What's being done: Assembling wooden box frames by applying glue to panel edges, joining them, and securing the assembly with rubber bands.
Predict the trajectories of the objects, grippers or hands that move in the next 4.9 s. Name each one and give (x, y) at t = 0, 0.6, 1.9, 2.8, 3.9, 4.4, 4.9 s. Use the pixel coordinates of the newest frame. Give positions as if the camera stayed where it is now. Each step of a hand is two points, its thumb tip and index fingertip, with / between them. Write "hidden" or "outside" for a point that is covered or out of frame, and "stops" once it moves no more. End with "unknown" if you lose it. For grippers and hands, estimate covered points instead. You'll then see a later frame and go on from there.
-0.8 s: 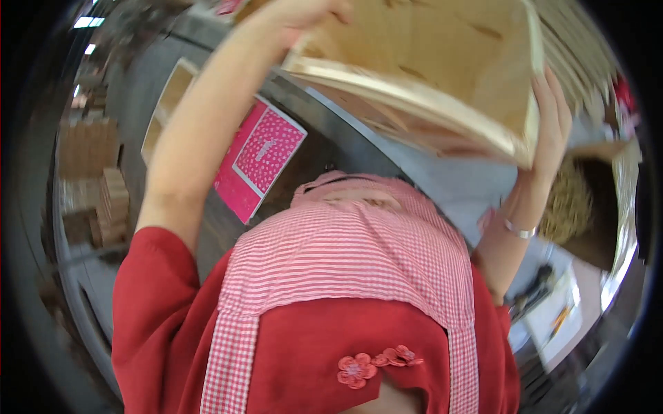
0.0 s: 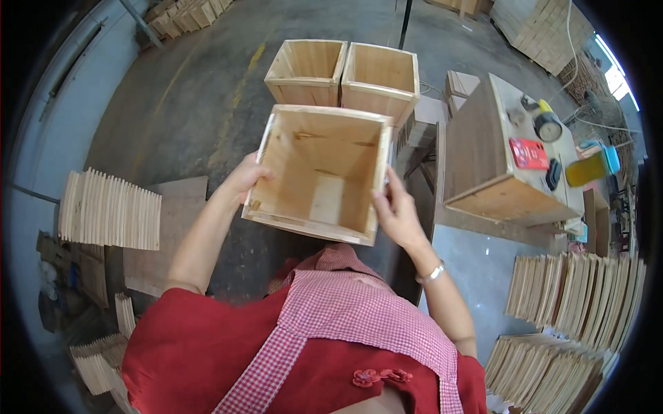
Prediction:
open wooden box: (319, 174) (274, 132) (287, 135) stops
pink rag: (403, 385) (403, 385) (403, 385) (409, 391) (473, 357) (478, 339) (495, 286)
left hand: (272, 178)/(286, 157) (244, 134)/(249, 127) (316, 299)/(319, 296) (362, 276)/(364, 272) (344, 219)/(339, 216) (363, 252)/(363, 241) (370, 252)/(369, 243)
right hand: (374, 195)/(386, 166) (307, 134)/(321, 119) (399, 347)/(412, 353) (402, 388)/(410, 391) (470, 343)/(476, 342) (476, 340)/(478, 337) (488, 285)/(494, 283)

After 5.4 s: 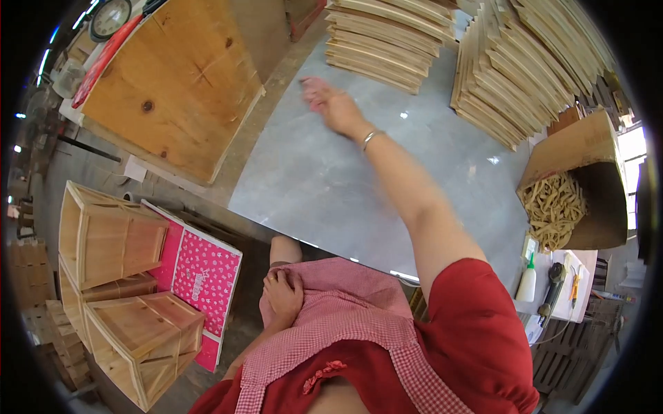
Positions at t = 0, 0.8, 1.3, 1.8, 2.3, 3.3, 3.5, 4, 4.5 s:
pink rag: (314, 93) (291, 125) (409, 237) (489, 275) (497, 266) stops
tapered wooden panels: hidden hidden hidden hidden hidden hidden (581, 262) (407, 232) (392, 218)
left hand: (296, 277)/(285, 273) (295, 276)/(284, 272) (289, 278)/(278, 271) (317, 252)/(312, 240) (382, 224)/(374, 207) unknown
right hand: (318, 110)/(313, 100) (292, 139)/(287, 131) (406, 257)/(410, 239) (498, 258)/(510, 242) unknown

